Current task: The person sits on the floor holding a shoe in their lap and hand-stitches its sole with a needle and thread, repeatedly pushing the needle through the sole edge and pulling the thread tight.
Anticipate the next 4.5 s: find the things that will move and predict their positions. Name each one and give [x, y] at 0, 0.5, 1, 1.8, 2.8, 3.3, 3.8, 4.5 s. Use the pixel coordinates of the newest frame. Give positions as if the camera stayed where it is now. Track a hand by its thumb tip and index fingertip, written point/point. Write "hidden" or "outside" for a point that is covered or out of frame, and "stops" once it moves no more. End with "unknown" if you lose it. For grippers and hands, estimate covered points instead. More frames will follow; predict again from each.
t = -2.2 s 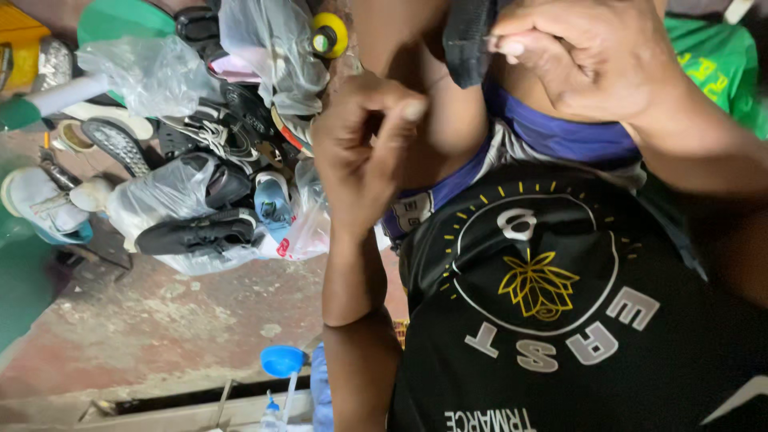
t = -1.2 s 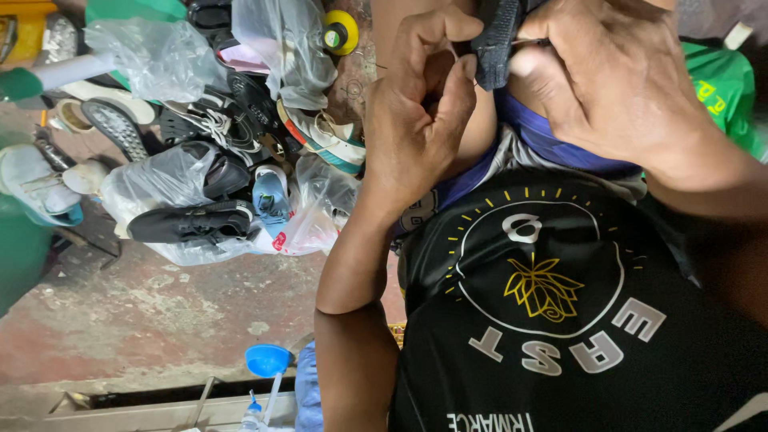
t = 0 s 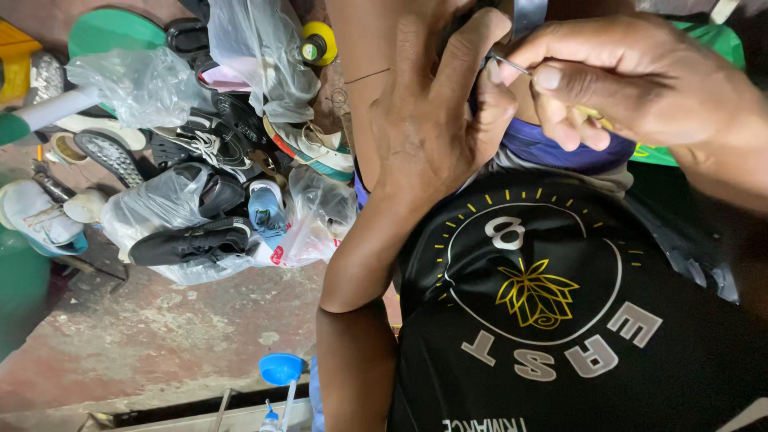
black sandal: [510, 24] [476, 30] [493, 19] [466, 35] [466, 35] outside outside outside
stitching awl with yellowish handle: [558, 94] [602, 43] [599, 63] [537, 76] [625, 24] [568, 56] [556, 65] [541, 76]
black thread: [370, 76] [350, 58] [529, 59] hidden [574, 48] [405, 29] [506, 79] [496, 52]
left hand: [492, 79]/[487, 39] [465, 55]/[441, 9] [490, 97]/[508, 51] [397, 80]/[385, 30] [496, 62]/outside [540, 98]/outside [508, 86]/outside [454, 95]/[415, 5]
right hand: [543, 77]/[498, 71] [596, 73]/[574, 41] [597, 73]/[576, 54] [516, 63]/[508, 30] [606, 83]/[583, 68] [541, 52]/[549, 37] unknown

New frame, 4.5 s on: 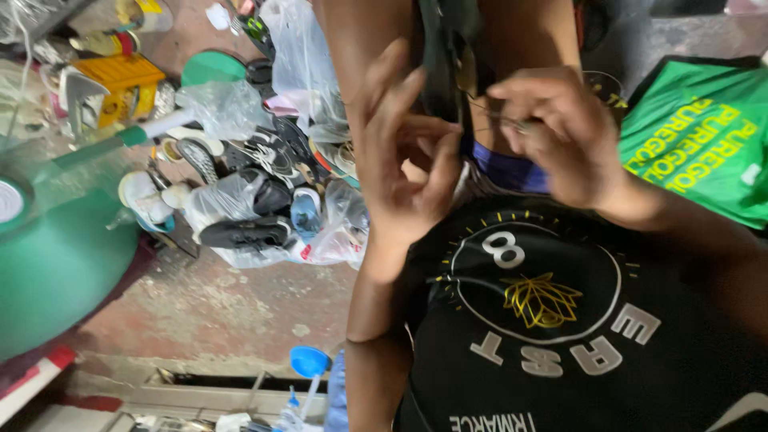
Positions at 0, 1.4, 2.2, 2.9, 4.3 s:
black sandal: [446, 54] [437, 93] [427, 113] [417, 114] [433, 108]
stitching awl with yellowish handle: [523, 125] [515, 96] [628, 121] [574, 116] [590, 89]
black thread: [480, 106] [494, 82] [532, 124] [538, 113] [394, 100]
left hand: [445, 137]/[407, 75] [427, 124]/[388, 88] [448, 106]/[440, 107] [458, 104]/[455, 110] [502, 120]/[451, 139]
right hand: [513, 128]/[505, 88] [458, 121]/[468, 67] [578, 158]/[593, 96] [529, 116]/[538, 94] [612, 48]/[601, 59]

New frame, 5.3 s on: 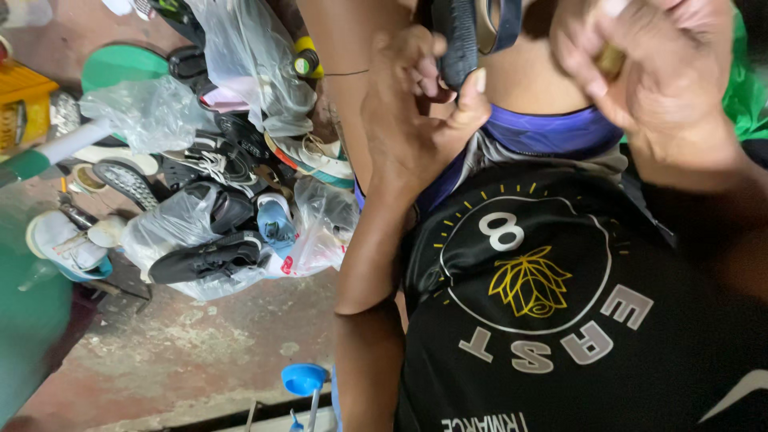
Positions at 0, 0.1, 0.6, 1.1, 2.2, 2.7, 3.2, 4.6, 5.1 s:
black sandal: [466, 36] [457, 37] [441, 23] [444, 25] [448, 31] [448, 31] [435, 43] [418, 27] [433, 26]
stitching awl with yellowish handle: [610, 58] [589, 57] [497, 55] [487, 37] [497, 40] [529, 51] [566, 63] [437, 24] [456, 18]
black thread: [346, 73] [338, 73] [551, 43] [544, 19] [404, 18] [328, 68] [396, 125] [336, 71] [340, 69]
left hand: [484, 71]/[435, 46] [475, 72]/[425, 29] [455, 59]/[406, 18] [455, 57]/[408, 17] [458, 68]/[414, 25] [456, 71]/[410, 29] [442, 88]/[390, 133] [436, 57]/[389, 4] [454, 58]/[405, 0]
right hand: [613, 7]/[595, 38] outside/[606, 19] [500, 57]/[493, 53] [495, 45]/[491, 49] [503, 45]/[500, 49] [609, 36]/[603, 23] [537, 78]/[536, 40] [484, 16]/[448, 14] [502, 18]/[473, 8]

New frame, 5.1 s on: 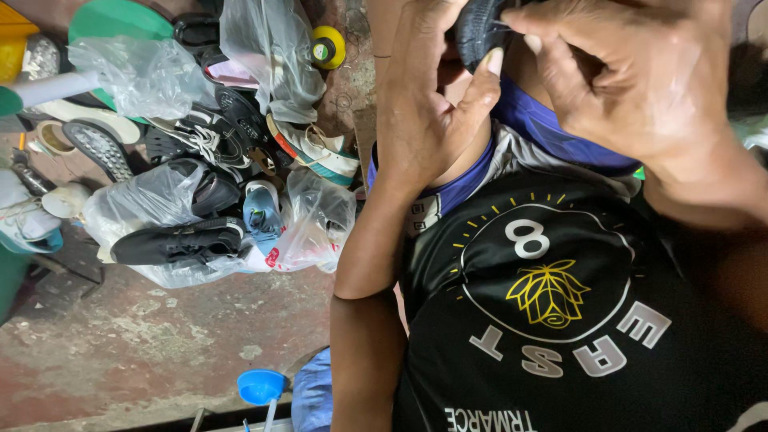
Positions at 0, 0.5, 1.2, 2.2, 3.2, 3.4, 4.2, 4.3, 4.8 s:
black sandal: [481, 29] [506, 37] [531, 42] [526, 69] [514, 74] [509, 79] [534, 55] [530, 55] [516, 50]
stitching awl with yellowish handle: [506, 25] [536, 40] [562, 58] hidden [561, 83] [557, 89] hidden hidden hidden
left hand: [494, 65]/outside [521, 77]/[492, 11] [517, 79]/[491, 60] [514, 104]/[485, 98] [487, 110]/[446, 102] [484, 110]/[453, 104] [541, 115]/[483, 71] [538, 107]/[489, 61] [535, 100]/[507, 23]
right hand: [550, 33]/[525, 18] [577, 35]/[554, 32] [573, 55]/[570, 49] [557, 86]/[562, 79] [533, 98]/[553, 92] [531, 95]/[548, 94] [575, 55]/[579, 62] [569, 57]/[577, 62] [555, 58]/[567, 64]

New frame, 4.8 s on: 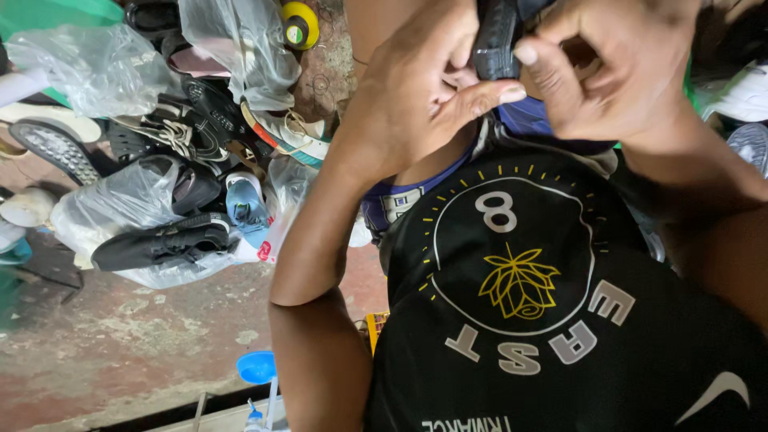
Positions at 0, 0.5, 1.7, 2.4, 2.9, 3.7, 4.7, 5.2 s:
black sandal: [498, 38] [500, 54] [458, 72] [482, 67] [502, 61] [529, 23] [570, 5] [570, 5]
stitching awl with yellowish handle: hidden [531, 64] [490, 68] [500, 78] [527, 70] [591, 78] [565, 60] [576, 67]
black thread: [360, 61] [454, 125] [436, 80] [359, 86] [358, 83] [547, 76] [493, 61] [506, 85]
left hand: [518, 93]/[490, 13] [405, 148]/[402, 156] [425, 90]/[414, 90] [456, 94]/[447, 92] [490, 108]/[451, 66] [530, 86]/[553, 54] [411, 79]/[419, 70] [441, 131]/[439, 100]
right hand: [536, 45]/[548, 50] [539, 58]/[532, 58] [489, 75]/[490, 75] [493, 100]/[527, 83] [508, 89]/[524, 76] [557, 93]/[613, 93] [523, 59]/[546, 58] [533, 99]/[543, 86]

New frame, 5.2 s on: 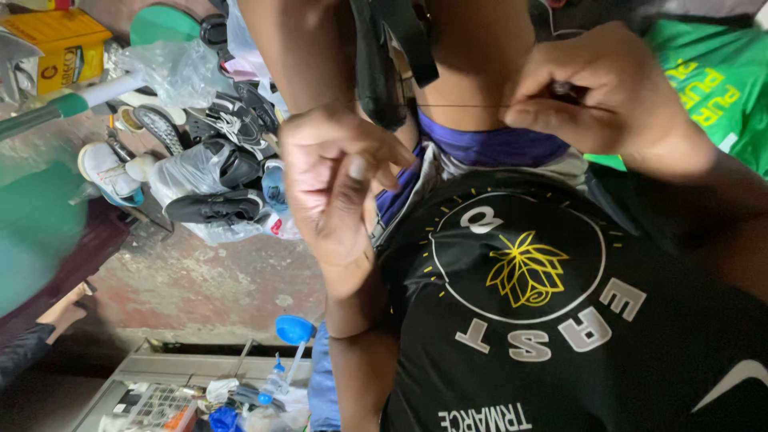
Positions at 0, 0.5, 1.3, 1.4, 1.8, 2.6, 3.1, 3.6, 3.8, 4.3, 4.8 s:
black sandal: [389, 58] [389, 58] [389, 58] [389, 58] [414, 78] [409, 93] [395, 110] [406, 101] [404, 105] [390, 105] [432, 90]
stitching awl with yellowish handle: [562, 89] [443, 122] [578, 91] [596, 86] [503, 83] [501, 69] [498, 79] [505, 83] [503, 88] [594, 117] [544, 92]
black thread: [456, 107] [323, 99] [484, 103] [540, 83] [470, 73] [489, 118] [476, 73] [478, 85] [478, 86] [482, 87] [499, 112]
left hand: [364, 149]/[353, 122] [468, 117]/[410, 49] [453, 135]/[406, 70] [418, 129]/[387, 77] [328, 142]/[346, 149] [360, 106]/[314, 68] [428, 101]/[410, 105] [450, 102]/[403, 108] [446, 108]/[400, 112] [454, 111]/[388, 114] [391, 126]/[374, 136]
right hand: [511, 120]/[525, 107] [451, 121]/[468, 110] [553, 106]/[541, 65] [571, 105]/[561, 45] [441, 119]/[464, 41] [442, 100]/[452, 51] [456, 108]/[455, 58] [459, 106]/[452, 76] [461, 116]/[456, 69] [512, 136]/[515, 67] [506, 100]/[506, 100]

